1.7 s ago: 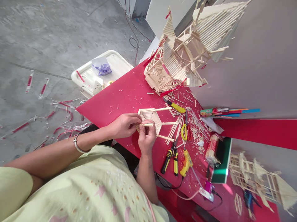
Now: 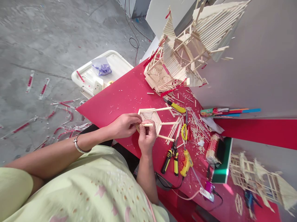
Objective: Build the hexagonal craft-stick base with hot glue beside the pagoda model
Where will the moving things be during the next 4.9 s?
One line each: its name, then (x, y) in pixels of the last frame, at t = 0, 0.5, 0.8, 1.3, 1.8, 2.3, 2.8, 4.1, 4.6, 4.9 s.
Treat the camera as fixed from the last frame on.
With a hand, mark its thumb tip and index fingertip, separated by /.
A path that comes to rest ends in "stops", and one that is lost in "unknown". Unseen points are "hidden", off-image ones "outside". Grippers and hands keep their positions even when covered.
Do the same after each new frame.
wooden stick post: (147, 125) (147, 125) (147, 125) (147, 124) (147, 125) (147, 125) (147, 124) (147, 125) (157, 112) (157, 112)
left hand: (135, 126)/(142, 128) (134, 125)/(142, 127) (134, 125)/(142, 127) (134, 125)/(142, 127) (134, 125)/(142, 128) (134, 126)/(142, 127) (134, 126)/(142, 128) (134, 125)/(144, 125) (133, 127)/(135, 127) (139, 142)/(143, 143)
right hand: (142, 125)/(142, 124) (142, 125)/(142, 124) (142, 125)/(142, 124) (142, 125)/(142, 124) (142, 125)/(142, 124) (142, 125)/(142, 124) (142, 125)/(142, 124) (146, 127)/(151, 117) (160, 152)/(161, 148) (178, 133)/(174, 131)

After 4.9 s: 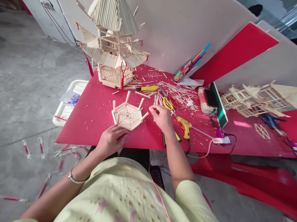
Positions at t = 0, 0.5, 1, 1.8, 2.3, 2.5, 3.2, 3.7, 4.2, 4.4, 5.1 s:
yellow hot glue gun: (185, 126) (185, 126) (185, 126) (183, 123) (195, 124) (171, 132) (149, 126) (147, 126) stops
pair of wooden sticks: (142, 94) (141, 95) (144, 127) (128, 131) (115, 126) (116, 125) (120, 125) stops
left hand: (125, 135)/(129, 134) (123, 131)/(128, 129) (131, 138)/(132, 132) (130, 132)/(129, 132) (121, 127)/(119, 127) (116, 124)/(113, 126) (120, 127)/(118, 126) stops
right hand: (151, 108)/(148, 108) (144, 96)/(145, 96) (148, 131)/(148, 130) (184, 130)/(187, 125) (188, 133)/(190, 129) (170, 144)/(169, 138) (150, 133)/(154, 131) (151, 133)/(153, 128) stops

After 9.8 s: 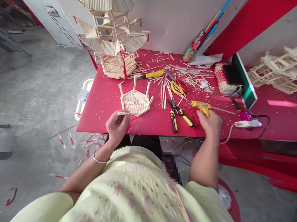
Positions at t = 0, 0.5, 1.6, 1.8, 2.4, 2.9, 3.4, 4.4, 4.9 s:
pair of wooden sticks: (127, 113) (137, 110) (136, 109) (137, 111) (137, 114) stops
left hand: (129, 115)/(129, 113) (135, 115)/(135, 110) (137, 112)/(137, 111) (137, 113)/(139, 113) (136, 116)/(138, 116) (137, 118)/(138, 117) (137, 118)/(138, 118) (138, 116)/(139, 117) (138, 115)/(140, 116)
right hand: (199, 112)/(202, 114) (146, 116)/(146, 110) (138, 110)/(136, 105) (138, 111)/(134, 109) (136, 112)/(135, 112) (136, 113)/(136, 113) (136, 114)/(136, 113) (137, 112)/(136, 113) (138, 111)/(137, 112)

